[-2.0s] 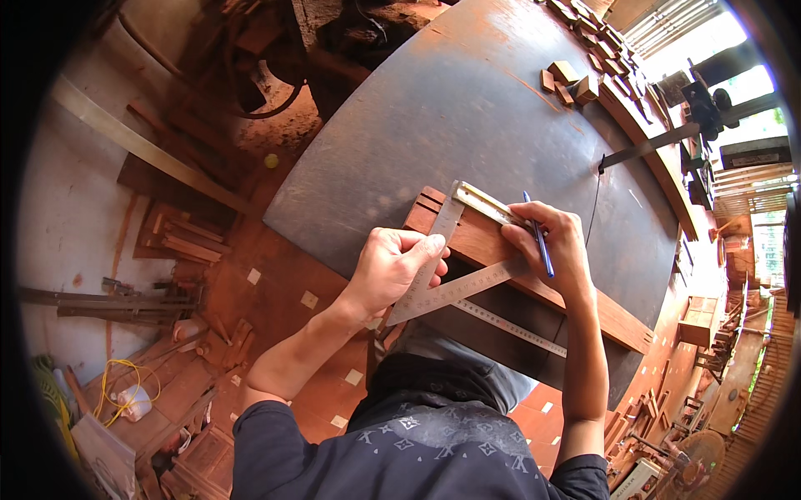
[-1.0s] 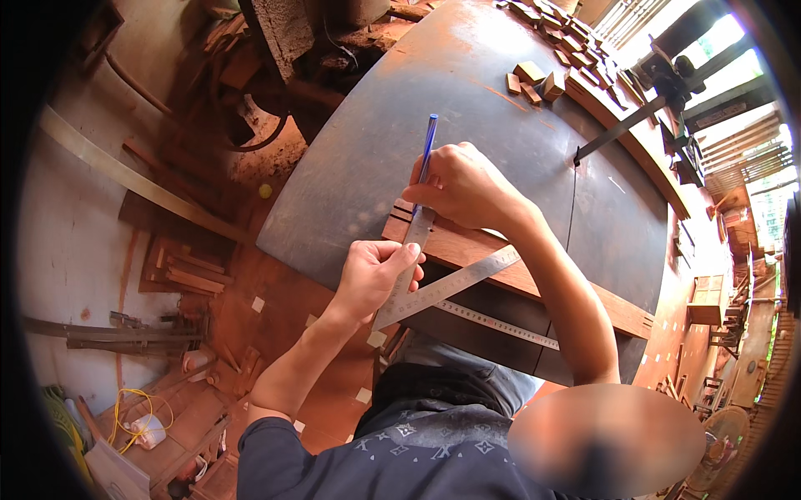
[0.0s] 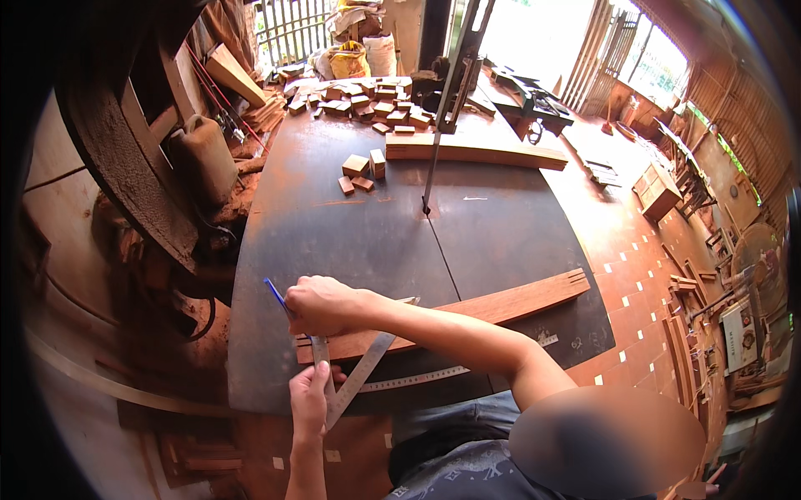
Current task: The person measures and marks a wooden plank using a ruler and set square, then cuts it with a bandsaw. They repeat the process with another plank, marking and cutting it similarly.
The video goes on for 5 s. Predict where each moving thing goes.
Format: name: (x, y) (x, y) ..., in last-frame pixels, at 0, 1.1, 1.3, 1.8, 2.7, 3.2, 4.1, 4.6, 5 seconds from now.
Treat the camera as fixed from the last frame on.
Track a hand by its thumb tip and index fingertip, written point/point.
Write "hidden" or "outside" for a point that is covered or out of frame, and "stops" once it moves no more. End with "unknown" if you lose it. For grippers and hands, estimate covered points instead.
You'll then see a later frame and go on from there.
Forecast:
metal triangular set square: (347, 359) (251, 333) (253, 330) (260, 328) stops
blue ballpoint pen: (285, 306) (286, 343) (288, 342) (279, 332) stops
wooden plank with slotted ends: (453, 317) (453, 317) (453, 317) (453, 317) (560, 310) (553, 279) (507, 244) (503, 227) (499, 221)
left hand: (323, 361)/(339, 372) (249, 353)/(233, 353) (268, 348)/(241, 341) (296, 356)/(265, 331) (514, 442)/(518, 430) (437, 288)/(437, 267) (405, 258)/(402, 252) (404, 238)/(402, 234) (402, 228)/(399, 224)
right hand: (301, 329)/(309, 321) (291, 314)/(297, 316) (293, 310)/(299, 311) (386, 333)/(393, 319) (573, 274)/(567, 277) (578, 301)/(563, 270) (508, 257)/(529, 227) (504, 238)/(523, 209) (499, 229)/(519, 202)

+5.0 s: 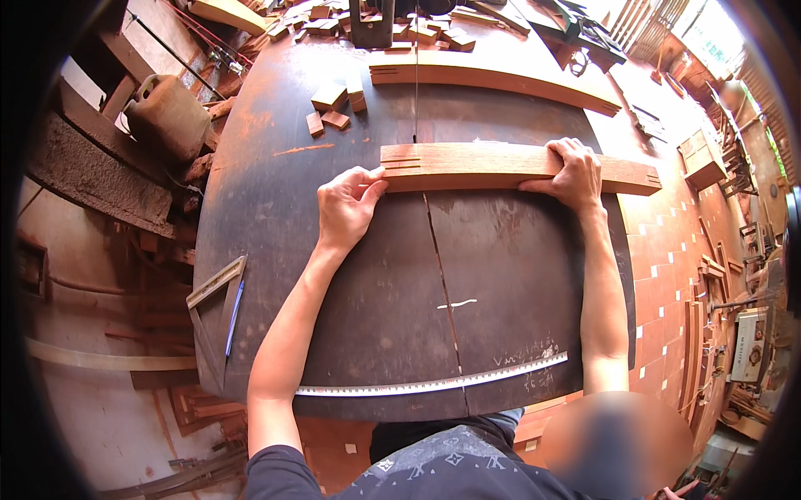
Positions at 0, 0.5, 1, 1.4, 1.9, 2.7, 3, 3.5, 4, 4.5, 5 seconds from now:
right hand: (520, 186)/(551, 152) (521, 184)/(551, 148) (520, 183)/(551, 148) (521, 183)/(551, 147) (511, 187)/(539, 147) stops

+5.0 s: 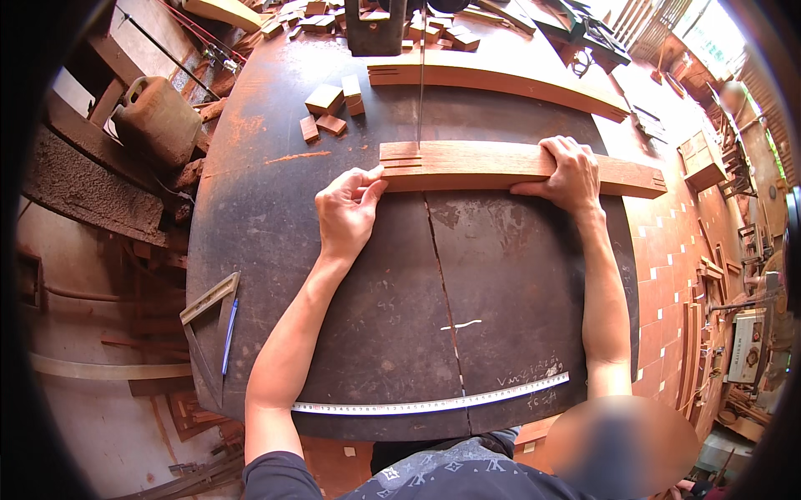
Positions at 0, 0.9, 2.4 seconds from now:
left hand: (382, 181)/(379, 171) (381, 176)/(380, 166) (403, 171)/(393, 171)

